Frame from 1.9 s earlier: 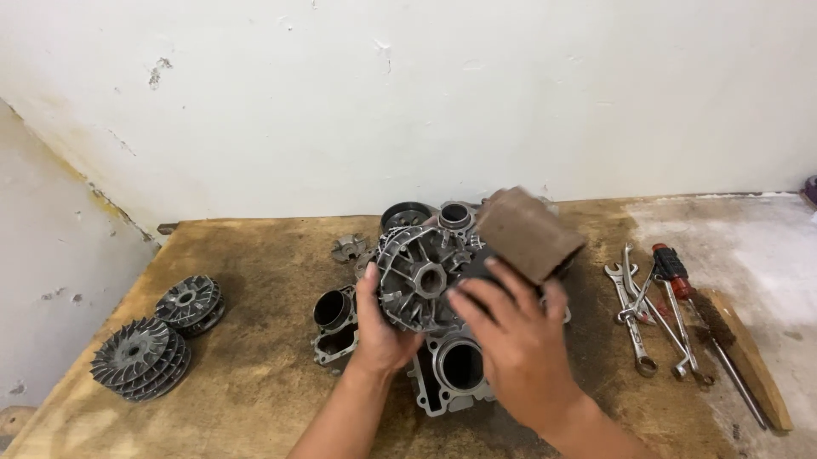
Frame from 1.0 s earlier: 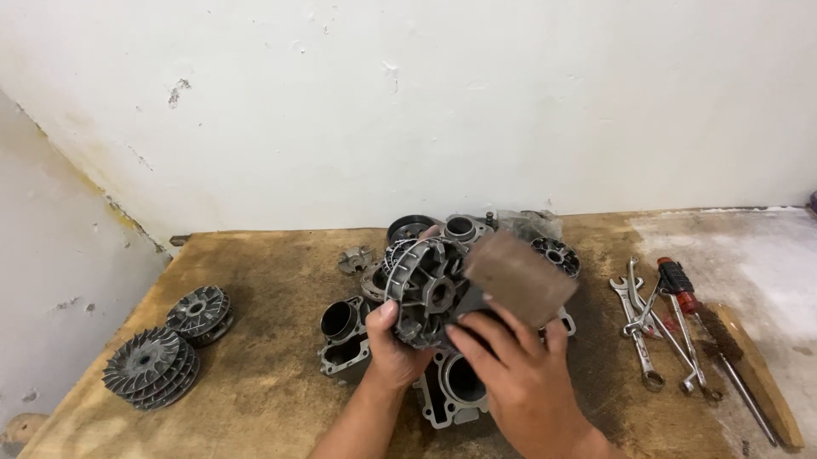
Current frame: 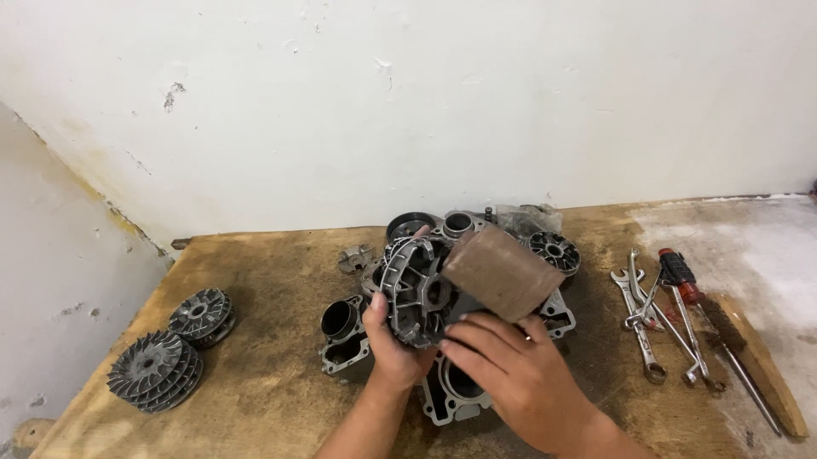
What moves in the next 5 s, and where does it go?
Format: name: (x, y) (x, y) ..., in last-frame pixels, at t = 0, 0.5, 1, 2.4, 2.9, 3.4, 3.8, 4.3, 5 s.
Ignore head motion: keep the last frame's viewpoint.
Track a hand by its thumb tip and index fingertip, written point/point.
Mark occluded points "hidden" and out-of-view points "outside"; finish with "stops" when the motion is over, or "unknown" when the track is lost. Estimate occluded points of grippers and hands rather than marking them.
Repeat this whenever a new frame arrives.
round ribbed metal variator pulley: (421, 292) (419, 295) (425, 292) (421, 300) (426, 305) (426, 304) (429, 303) stops
brown roll of sandpaper: (499, 277) (489, 284) (516, 287) (517, 289) (519, 296) (521, 327) (525, 313) (530, 325) (525, 334)
left hand: (381, 290)/(422, 233) (387, 303)/(419, 250) (390, 299)/(420, 251) (361, 294)/(411, 267) (376, 292)/(422, 276) (375, 293)/(424, 278) (379, 287)/(431, 280) (375, 287)/(431, 274) (379, 290)/(439, 280)
right hand: (466, 368)/(446, 343) (462, 374)/(439, 342) (459, 367)/(439, 337) (458, 355)/(437, 340) (465, 344)/(447, 330) (460, 360)/(452, 335) (464, 354)/(454, 333) (465, 357)/(450, 351) (461, 370)/(454, 340)

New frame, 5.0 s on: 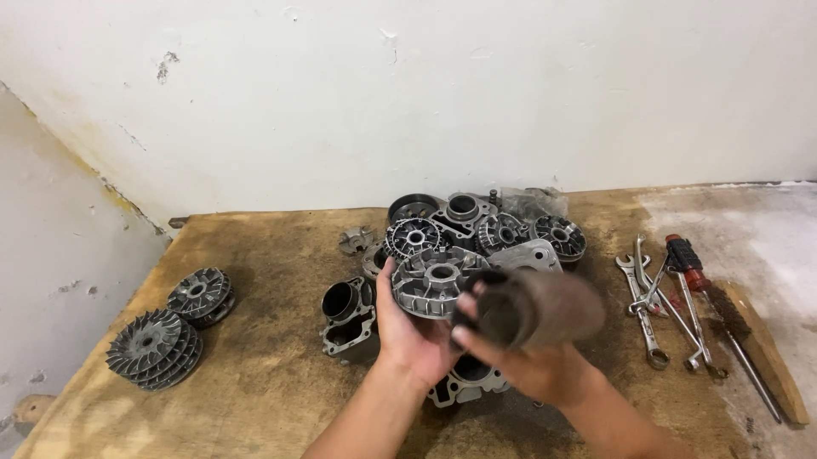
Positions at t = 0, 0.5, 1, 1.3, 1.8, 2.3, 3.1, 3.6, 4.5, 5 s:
round ribbed metal variator pulley: (437, 282) (436, 279) (432, 279) (430, 279) (428, 273) (435, 268) (463, 262) (462, 263) (467, 322) (468, 320)
brown roll of sandpaper: (531, 309) (536, 302) (547, 259) (542, 264) (530, 264) (561, 255) (586, 229) (555, 241) (556, 252) (553, 252)
left hand: (384, 264)/(444, 255) (383, 258)/(444, 256) (386, 260)/(442, 251) (384, 260)/(437, 249) (383, 256)/(437, 245) (380, 249)/(440, 242) (448, 265)/(448, 250) (463, 283)/(461, 260) (476, 335)/(466, 289) (475, 336)/(469, 289)
right hand: (466, 343)/(460, 313) (473, 323)/(466, 305) (477, 310)/(453, 292) (478, 307)/(456, 286) (479, 319)/(458, 305) (491, 307)/(475, 291) (526, 298)/(522, 268) (530, 289)/(525, 234) (515, 315)/(484, 281) (515, 304)/(494, 268)

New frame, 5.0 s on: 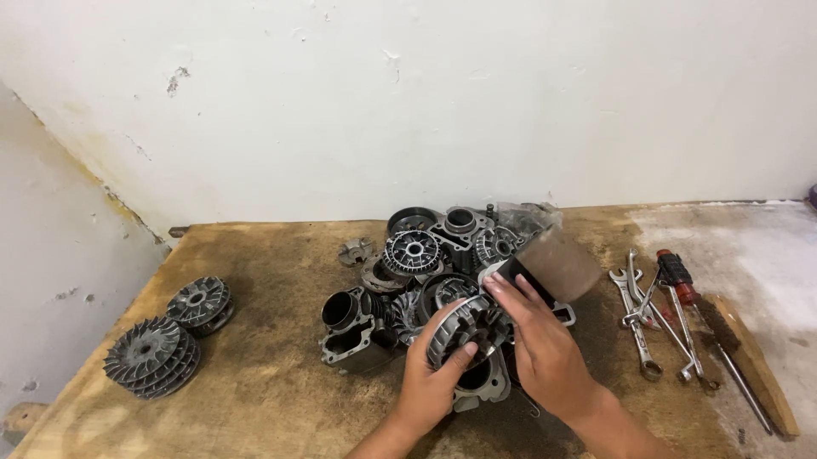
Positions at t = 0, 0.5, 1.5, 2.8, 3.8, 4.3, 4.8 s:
round ribbed metal variator pulley: (466, 334) (463, 337) (455, 343) (459, 314) (455, 302) (462, 302) (459, 314)
brown roll of sandpaper: (549, 268) (545, 277) (513, 304) (544, 247) (511, 278) (536, 260) (548, 244)
left hand: (473, 351)/(467, 303) (475, 352)/(466, 304) (480, 350)/(477, 303) (474, 314)/(473, 275) (476, 306)/(475, 270) (473, 303)/(475, 269) (472, 311)/(474, 280)
right hand: (513, 319)/(492, 284) (501, 329)/(476, 305) (481, 350)/(455, 341) (503, 306)/(479, 291) (483, 325)/(461, 315) (500, 300)/(472, 292) (498, 308)/(476, 295)

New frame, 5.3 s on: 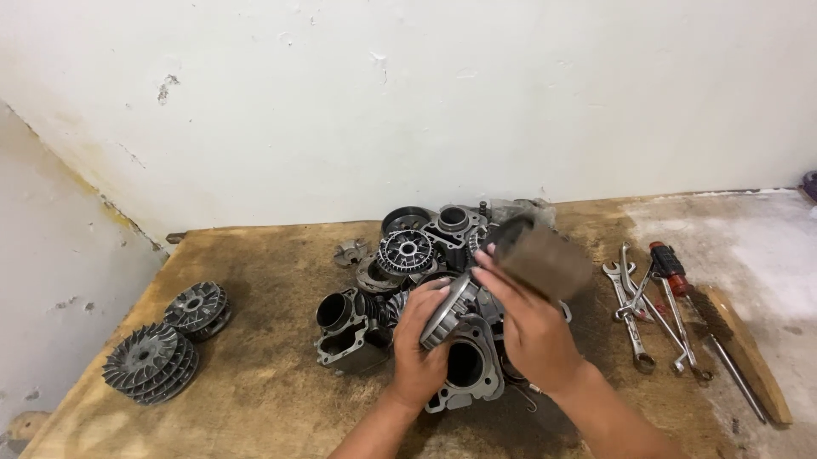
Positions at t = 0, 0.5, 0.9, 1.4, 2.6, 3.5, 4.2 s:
round ribbed metal variator pulley: (451, 311) (444, 316) (442, 313) (470, 315) (454, 342) (450, 352) (455, 341)
brown roll of sandpaper: (537, 259) (527, 245) (508, 260) (525, 250) (549, 248) (520, 286) (540, 248)
left hand: (461, 319)/(453, 292) (462, 327)/(444, 294) (447, 328)/(432, 295) (464, 344)/(474, 307) (473, 371)/(465, 282) (472, 377)/(462, 291) (455, 384)/(466, 294)
right hand: (495, 291)/(473, 271) (495, 308)/(477, 281) (479, 319)/(474, 259) (500, 304)/(486, 256) (506, 320)/(460, 310) (493, 330)/(455, 330) (502, 321)/(467, 306)

